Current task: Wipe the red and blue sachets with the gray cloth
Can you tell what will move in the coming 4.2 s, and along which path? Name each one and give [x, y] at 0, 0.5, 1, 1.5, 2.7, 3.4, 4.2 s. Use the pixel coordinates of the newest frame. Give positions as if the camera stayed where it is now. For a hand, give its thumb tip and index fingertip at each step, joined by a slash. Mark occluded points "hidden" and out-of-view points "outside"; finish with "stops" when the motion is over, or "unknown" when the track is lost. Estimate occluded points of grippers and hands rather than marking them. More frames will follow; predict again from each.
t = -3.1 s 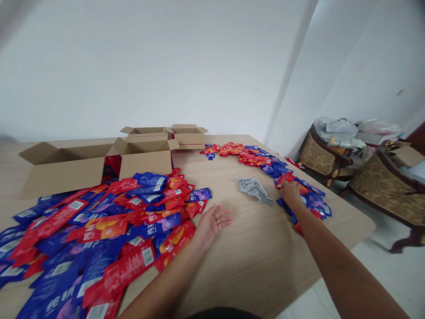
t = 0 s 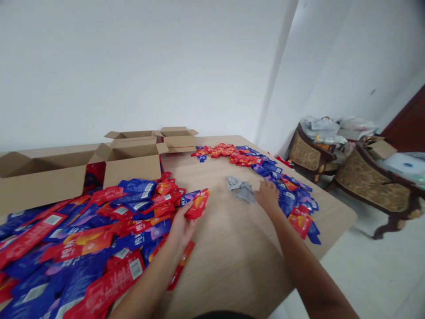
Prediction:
gray cloth: [242, 189] [242, 189] [232, 183] [200, 219] [197, 224] [252, 192] [252, 192]
red sachet: [197, 205] [157, 189] [190, 174] stops
blue sachet: hidden [284, 184] [212, 215] [211, 204] [203, 209] [171, 195] [155, 194]
blue sachet: hidden hidden [267, 189] [267, 189] [267, 189] [269, 187] [225, 193]
left hand: [194, 204]/[197, 198] [190, 198]/[194, 196] [207, 214]/[208, 205] [201, 213]/[204, 212] [199, 215]/[203, 216] [158, 191]/[175, 183] [196, 201]/[210, 202]
right hand: [258, 191]/[261, 182] [282, 187]/[283, 182] [231, 187]/[232, 180] [199, 222]/[200, 220] [193, 233]/[194, 225] [264, 192]/[276, 185] [238, 190]/[231, 187]

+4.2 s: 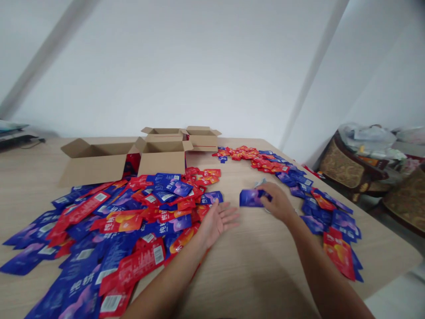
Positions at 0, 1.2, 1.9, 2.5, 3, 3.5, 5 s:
gray cloth: [263, 189] [250, 215] [232, 223] [263, 203] [263, 203] [263, 203] [251, 201]
blue sachet: [251, 198] [231, 224] [222, 216] [217, 211] [150, 184] [131, 185] [131, 185]
blue sachet: hidden hidden hidden hidden hidden [293, 190] [225, 216]
left hand: [218, 201]/[231, 204] [230, 218]/[233, 215] unknown
right hand: [262, 197]/[254, 192] [237, 201]/[235, 206] [214, 221]/[215, 222] [224, 211]/[223, 213] [225, 178]/[224, 173] [282, 197]/[283, 195] [245, 204]/[242, 197]

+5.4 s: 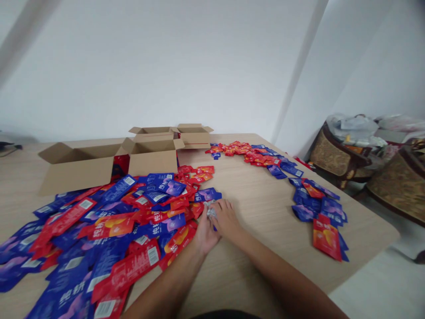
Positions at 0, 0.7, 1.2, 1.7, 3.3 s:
gray cloth: [212, 214] [218, 212] [218, 206] [239, 197] [239, 197]
blue sachet: [214, 223] [212, 222] [219, 228] [217, 222] [173, 189]
red sachet: [327, 237] [327, 237] [327, 237] [327, 237] [276, 188]
left hand: [210, 205]/[221, 205] [214, 210]/[217, 204] [210, 205]/[218, 205] [211, 210]/[214, 198] [210, 205]/[221, 204]
right hand: [210, 217]/[208, 208] [216, 221]/[215, 211] [219, 210]/[216, 202] [221, 219]/[223, 213] [273, 195]/[278, 181]

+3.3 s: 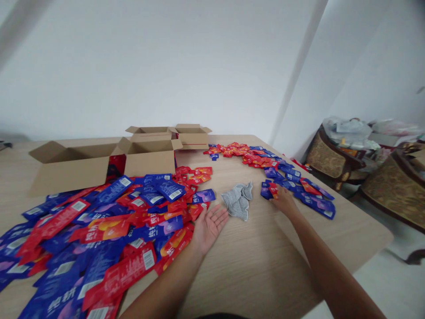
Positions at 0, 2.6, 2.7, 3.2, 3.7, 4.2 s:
gray cloth: [238, 200] [206, 226] [208, 220] [243, 198] stops
red sachet: [274, 191] hidden [220, 202] [210, 213] [137, 202] [100, 258]
right hand: [272, 197]/[277, 183] [204, 228]/[206, 220] [207, 225]/[208, 217] [220, 208]/[221, 206] [220, 180]/[219, 171] [278, 199]/[280, 193]

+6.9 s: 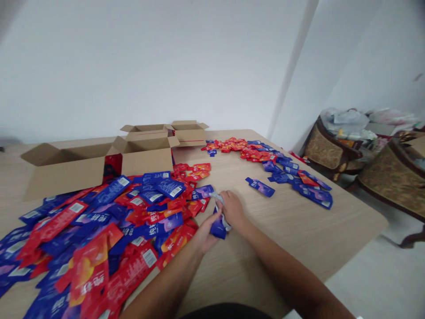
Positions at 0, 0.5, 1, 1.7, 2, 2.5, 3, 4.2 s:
gray cloth: [221, 206] [244, 190] [244, 190] [214, 215] [210, 208] [229, 200] [205, 216] [242, 193]
blue sachet: [218, 225] [211, 204] [154, 175] stops
blue sachet: [260, 187] [261, 183] [255, 176] [206, 214] [209, 210] [212, 206] hidden [206, 196]
left hand: [220, 210]/[224, 210] [209, 197]/[214, 196] [212, 201]/[219, 198] [203, 201]/[214, 200] [206, 203]/[216, 204] [214, 207]/[217, 200] unknown
right hand: [216, 200]/[217, 198] [260, 190]/[264, 183] [261, 179]/[257, 178] [214, 210]/[213, 203] [209, 212]/[208, 204] [231, 191]/[225, 193] [202, 224]/[203, 213] [210, 199]/[208, 200]

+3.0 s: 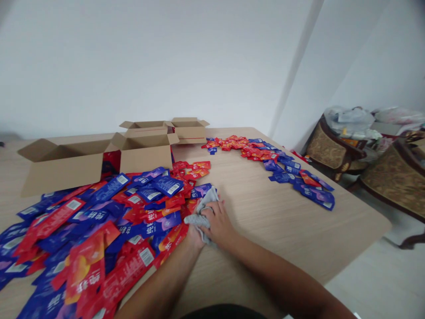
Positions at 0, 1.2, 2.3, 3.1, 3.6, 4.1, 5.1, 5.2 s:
gray cloth: [203, 215] [242, 193] [242, 193] [239, 198] [210, 218] [217, 205] [200, 230] [204, 216]
blue sachet: hidden [205, 195] [140, 189] stops
blue sachet: hidden [279, 177] [264, 177] [217, 213] [215, 212] [212, 212] [216, 203] [216, 197]
right hand: [201, 223]/[202, 212] [209, 198]/[207, 199] [267, 179]/[264, 173] [236, 183]/[238, 177] [209, 215]/[205, 206] [219, 201]/[217, 192] [201, 239]/[199, 224] [205, 225]/[202, 213]

